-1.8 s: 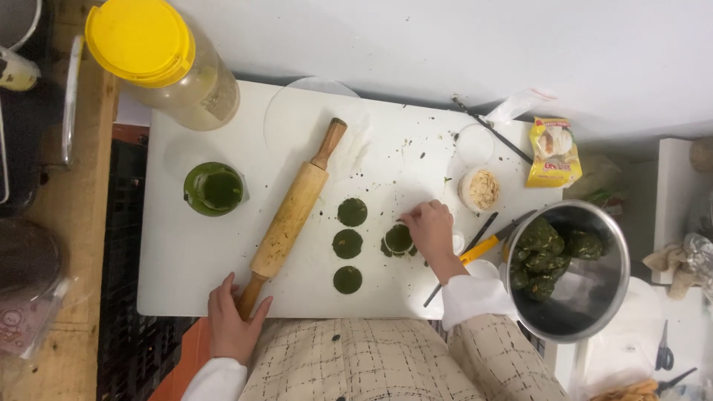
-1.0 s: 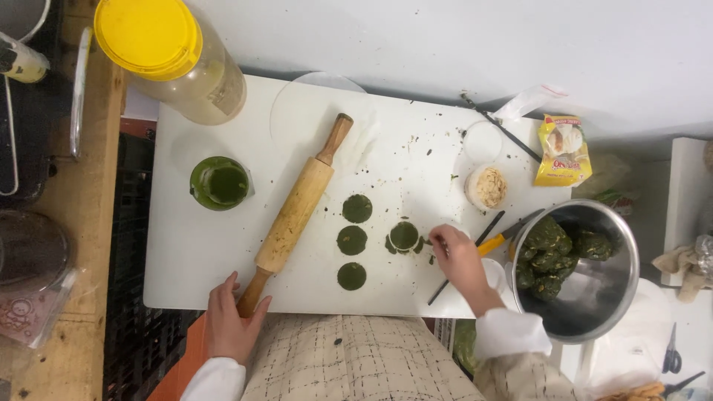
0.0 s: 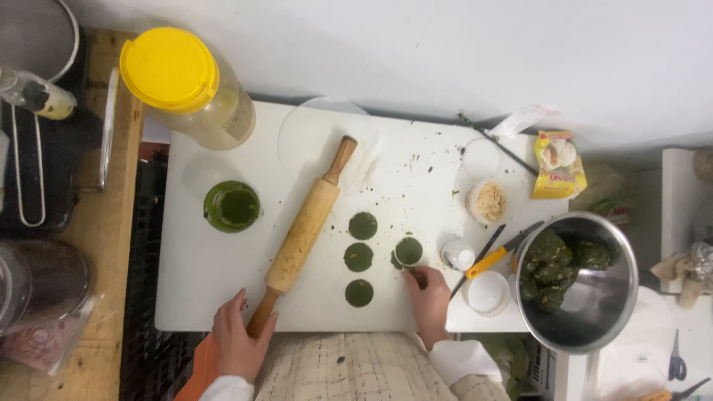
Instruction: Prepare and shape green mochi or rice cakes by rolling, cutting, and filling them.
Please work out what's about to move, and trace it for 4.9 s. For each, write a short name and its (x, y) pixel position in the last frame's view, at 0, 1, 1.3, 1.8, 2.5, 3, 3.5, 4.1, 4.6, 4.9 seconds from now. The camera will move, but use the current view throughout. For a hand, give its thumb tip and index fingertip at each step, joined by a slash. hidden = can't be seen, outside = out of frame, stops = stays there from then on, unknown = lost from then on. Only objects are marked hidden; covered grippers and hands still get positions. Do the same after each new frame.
wooden rolling pin: (302, 235) (303, 240) (303, 242) (296, 240) (302, 232) (305, 223) (311, 222) (303, 235) (295, 235) (295, 235)
green dough scraps: (414, 274) (412, 241) (412, 234) (425, 246) (439, 270) (430, 259) (439, 248) hidden hidden hidden
left hand: (274, 319)/(240, 292) (268, 322)/(236, 294) (267, 319)/(235, 293) (273, 313)/(244, 287) (310, 279)/(295, 243) (310, 270)/(299, 235) (307, 280)/(293, 245) (298, 295)/(271, 263) (256, 264)/(217, 250) (257, 262)/(220, 251)
right hand: (404, 277)/(414, 271) (404, 242)/(408, 236) (407, 232)/(415, 229) (419, 244)/(423, 241) (431, 273)/(438, 269) (424, 258)/(429, 251) (431, 249)/(436, 244) (526, 280)/(530, 269) (438, 317)/(438, 309) (412, 294)/(414, 285)

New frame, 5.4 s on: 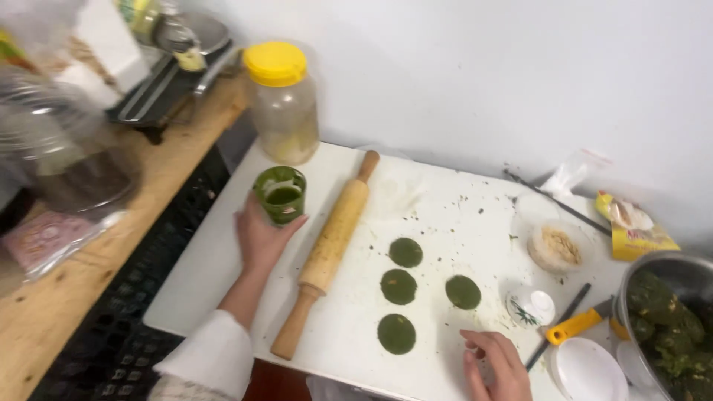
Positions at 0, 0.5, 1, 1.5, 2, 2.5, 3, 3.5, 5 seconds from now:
glass of green liquid: (281, 194) (296, 180) (296, 167) (301, 171) (301, 172) (301, 174) (302, 175) (299, 178) (306, 178)
left hand: (306, 219)/(259, 188) (311, 200)/(279, 173) (309, 191)/(285, 166) (316, 196)/(285, 166) (314, 194)/(286, 165) (315, 197)/(286, 168) (316, 199)/(287, 167) (315, 201)/(287, 173) (317, 201)/(290, 172)
right hand: (468, 353)/(465, 336) (287, 200)/(287, 187) (263, 162)/(285, 183) (379, 216)/(357, 237) (379, 297)/(380, 282) (398, 267)/(404, 235) (425, 312)/(444, 273) (420, 311)/(447, 271) (392, 279)/(392, 254)

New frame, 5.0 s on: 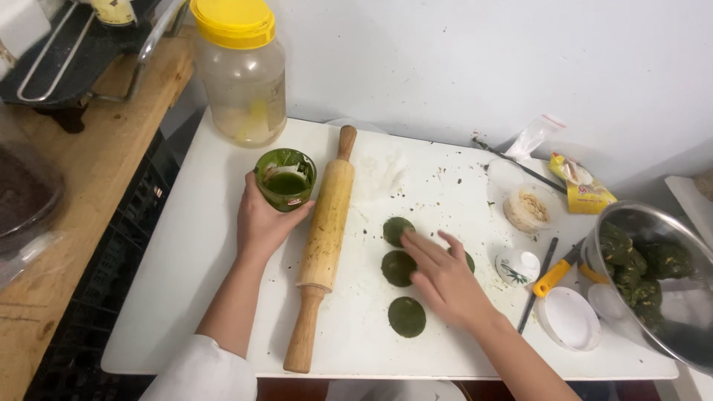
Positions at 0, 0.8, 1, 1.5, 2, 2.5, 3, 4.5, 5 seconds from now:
glass of green liquid: (285, 179) (284, 177) (282, 177) (279, 174) (276, 165) (285, 170) (279, 174) (280, 162) (280, 162)
clear open jar of dark filling: (22, 184) (22, 184) (22, 184) (22, 184) (22, 184) (22, 184) (22, 184) (22, 184) outside
left hand: (310, 204)/(269, 176) (309, 203)/(268, 172) (309, 201)/(269, 172) (304, 200)/(263, 169) (301, 189)/(263, 164) (312, 196)/(268, 163) (309, 200)/(267, 167) (193, 311)/(165, 286) (59, 182)/(7, 171)
right hand: (419, 271)/(402, 243) (395, 367)/(392, 305) (407, 387)/(403, 325) (381, 288)/(368, 244) (270, 181)/(278, 184) (398, 277)/(390, 273) (402, 373)/(402, 320) (430, 322)/(420, 302) (462, 321)/(442, 304)

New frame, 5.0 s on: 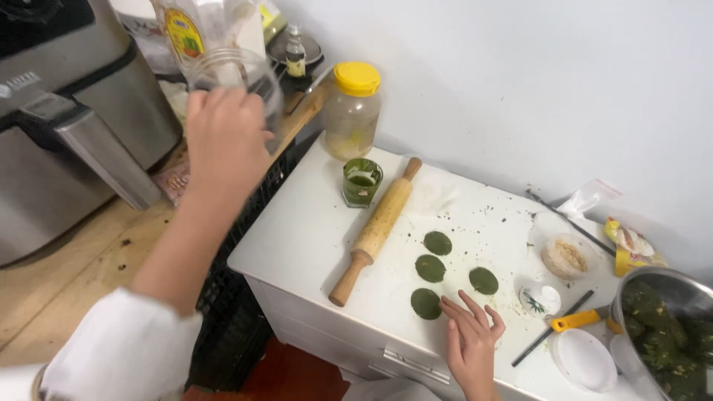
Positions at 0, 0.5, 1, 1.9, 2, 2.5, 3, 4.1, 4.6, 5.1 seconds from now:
clear open jar of dark filling: (236, 95) (295, 203) (305, 200) stops
left hand: (266, 133)/(256, 122) (312, 210)/(301, 207) (316, 200)/(314, 207) (309, 185)/(306, 184) (314, 169)/(311, 170) (437, 243)/(427, 256) (442, 259)/(434, 282) (444, 260)/(435, 283) (444, 261)/(435, 282) (444, 251)/(434, 271)
right hand: (452, 318)/(441, 303) (453, 318)/(442, 305) (466, 316)/(451, 303) (471, 316)/(454, 313) (472, 315)/(456, 314) (484, 320)/(463, 316) stops

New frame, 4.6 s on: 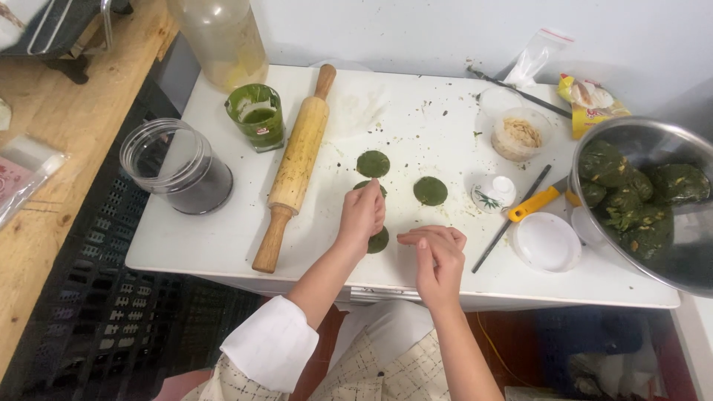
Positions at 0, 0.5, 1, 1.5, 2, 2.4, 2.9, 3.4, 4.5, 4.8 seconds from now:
left hand: (374, 180)/(370, 207) (371, 168)/(366, 196) (374, 141)/(368, 167) (376, 139)/(371, 165) (358, 116)/(359, 144) (370, 108)/(371, 136) (368, 106)/(367, 134) (438, 123)/(425, 151) (450, 132)/(439, 163) (453, 134)/(441, 164)
right hand: (420, 236)/(403, 241) (420, 234)/(404, 240) (422, 235)/(404, 243) (423, 234)/(405, 244) (425, 234)/(406, 243) (431, 233)/(403, 244) (428, 234)/(404, 245) (428, 233)/(404, 243) (463, 241)/(430, 254) (460, 240)/(429, 255)

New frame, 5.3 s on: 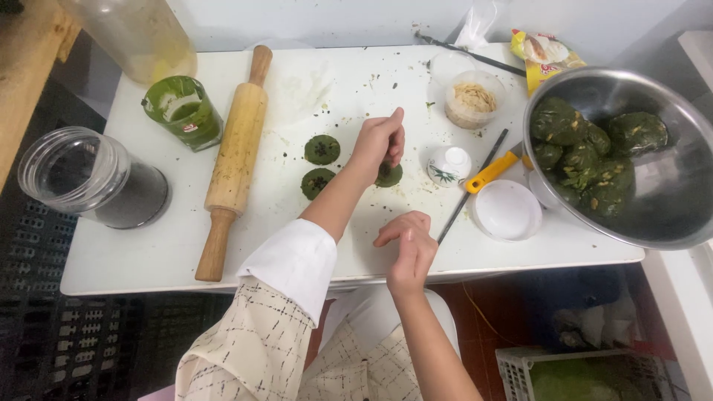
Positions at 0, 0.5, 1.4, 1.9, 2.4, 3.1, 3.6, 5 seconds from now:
left hand: (401, 108)/(394, 141) (384, 95)/(373, 128) (309, 135)/(326, 125) (314, 130)/(329, 139) (316, 134)/(333, 132) (334, 183)/(352, 153) (332, 206)/(350, 187) (460, 115)/(480, 111)
right hand: (408, 227)/(382, 244) (410, 226)/(383, 243) (409, 226)/(388, 249) (407, 225)/(387, 248) (406, 226)/(384, 250) (405, 224)/(382, 246) (400, 224)/(378, 246) (519, 245)/(486, 253)

